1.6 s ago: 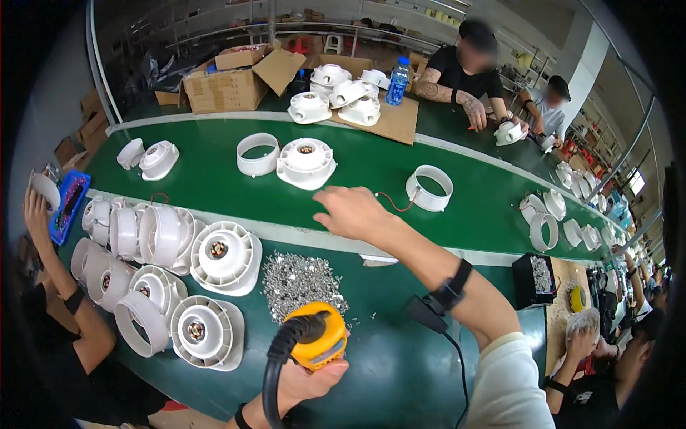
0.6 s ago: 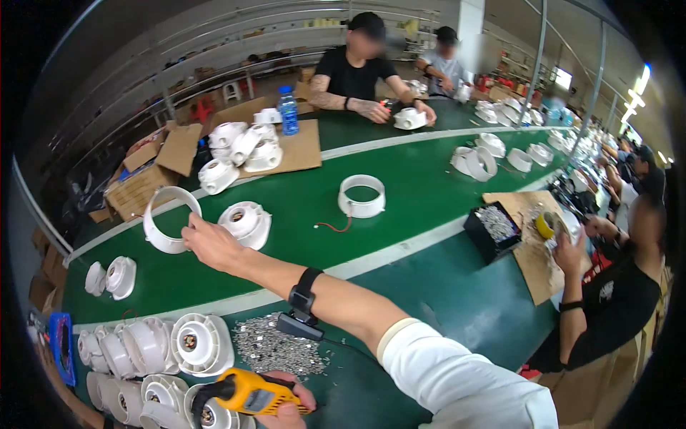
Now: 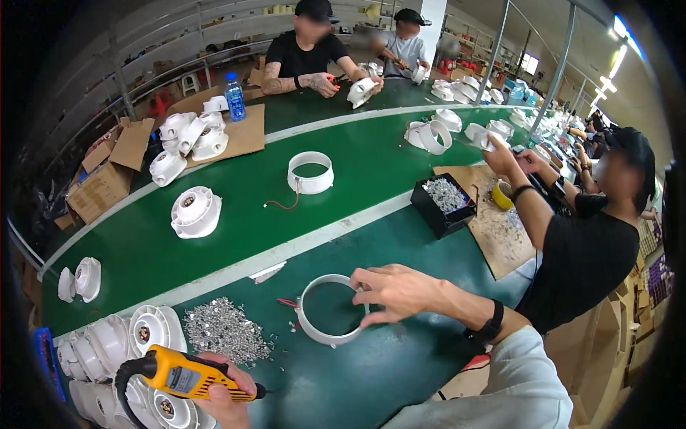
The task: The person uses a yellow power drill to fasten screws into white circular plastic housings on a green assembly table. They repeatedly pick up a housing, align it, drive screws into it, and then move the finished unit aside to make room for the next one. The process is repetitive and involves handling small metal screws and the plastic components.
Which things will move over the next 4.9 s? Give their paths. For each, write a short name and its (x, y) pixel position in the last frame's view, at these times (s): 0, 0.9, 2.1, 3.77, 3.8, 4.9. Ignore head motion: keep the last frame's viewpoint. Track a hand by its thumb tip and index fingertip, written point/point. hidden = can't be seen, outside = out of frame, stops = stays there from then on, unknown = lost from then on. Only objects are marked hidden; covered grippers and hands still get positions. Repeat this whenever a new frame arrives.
yellow power drill: (195, 378) (213, 362) (235, 355) (208, 402) (208, 403) (196, 405)
white plastic ring with red wire: (332, 310) (318, 344) (317, 344) (321, 339) (321, 339) (318, 316)
left hand: (212, 389)/(213, 358) (215, 396)/(226, 315) (231, 382)/(222, 308) outside/(224, 369) (221, 428)/(223, 369) (222, 418)/(216, 372)
right hand: (362, 322)/(361, 297) (315, 371)/(295, 328) (316, 368)/(295, 330) (318, 375)/(298, 360) (318, 376)/(299, 361) (319, 343)/(299, 297)

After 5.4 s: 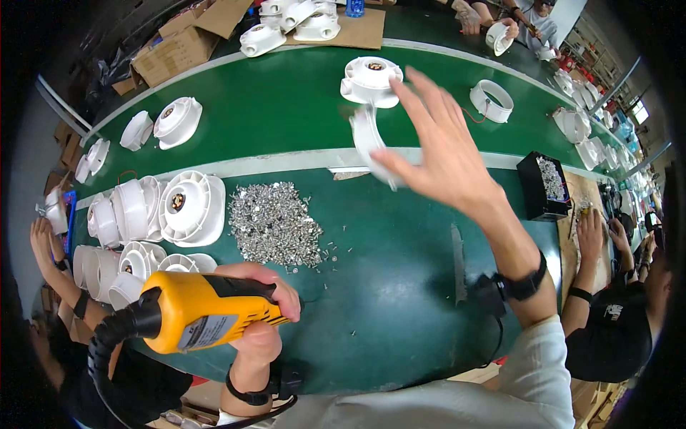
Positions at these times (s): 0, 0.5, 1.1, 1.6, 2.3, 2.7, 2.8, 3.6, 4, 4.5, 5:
yellow power drill: (212, 311) (213, 303) (272, 309) (323, 323) (253, 309) (276, 320) (279, 327) (257, 335) (269, 366) (232, 379) (238, 385)
white plastic ring with red wire: (373, 145) (333, 123) stops
white plastic ring with red wire: (132, 209) (132, 209) (132, 209) (132, 209) (132, 210) (117, 205) (123, 195) (411, 226) (411, 216) stops
white plastic ring with red wire: (129, 294) (129, 294) (129, 294) (129, 294) (129, 294) (129, 294) (129, 294) (129, 294) (129, 294) (135, 305) (119, 232)
left hand: (257, 333)/(266, 267) (256, 325)/(260, 266) (310, 315)/(287, 285) (331, 357)/(310, 304) (270, 350)/(247, 295) (284, 357)/(270, 312) (285, 362)/(268, 317) (268, 365)/(263, 327) (275, 397)/(260, 357) (247, 408)/(231, 372) (254, 409)/(246, 368)
right hand: (387, 156)/(407, 89) (360, 339)/(363, 264) (333, 260)/(324, 215) (224, 255)/(212, 246) (151, 223)/(142, 217) (134, 235)/(133, 228) (146, 229)/(142, 222) (430, 255)/(422, 241) (194, 297)/(176, 293) (161, 313)/(153, 311) (168, 255)/(162, 238)

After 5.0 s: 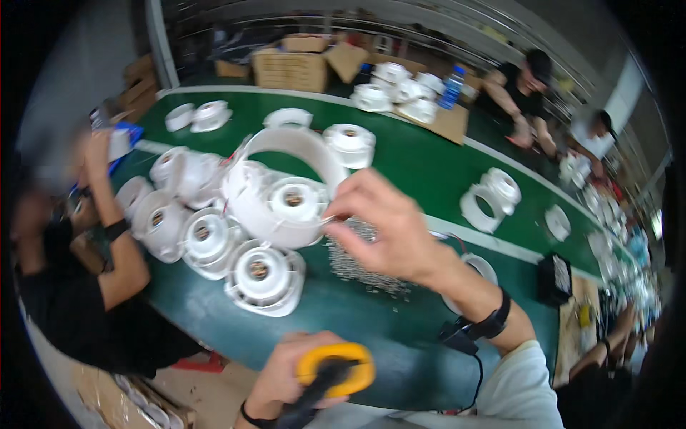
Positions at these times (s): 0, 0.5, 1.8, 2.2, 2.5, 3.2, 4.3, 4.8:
yellow power drill: (336, 370) (364, 301) (498, 267) (498, 263) (500, 265) (496, 278) (506, 269) (498, 258)
white plastic ring with red wire: (285, 187) (508, 280) (433, 318) (433, 317) (434, 316) (434, 316) (436, 314) (453, 314)
left hand: (347, 395)/(351, 355) (386, 324)/(391, 289) (518, 287)/(481, 245) (523, 278)/(482, 244) (525, 278)/(485, 244) (523, 294)/(487, 249) (521, 281)/(489, 256) (528, 258)/(494, 215)
right hand: (338, 232)/(345, 216) (516, 318)/(529, 311) (413, 342)/(438, 288) (417, 337)/(437, 287) (417, 338)/(438, 287) (417, 335)/(438, 288) (419, 334)/(439, 288) (430, 328)/(456, 276)

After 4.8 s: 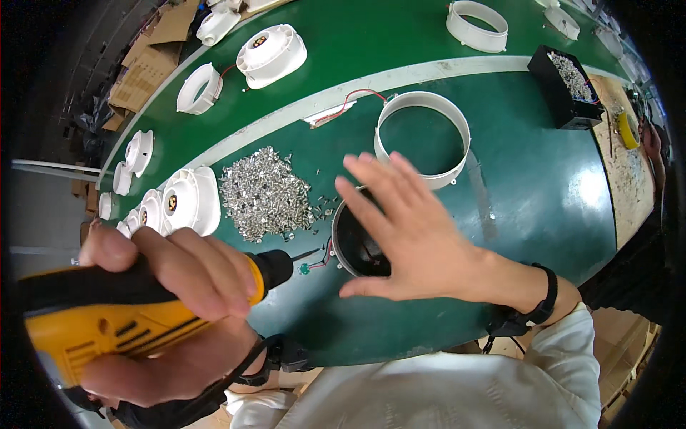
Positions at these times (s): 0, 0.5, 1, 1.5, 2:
yellow power drill: (145, 311) (180, 27) outside outside outside
right hand: (353, 275)/(357, 176) (410, 186)/(416, 104) (396, 186)/(402, 120) stops

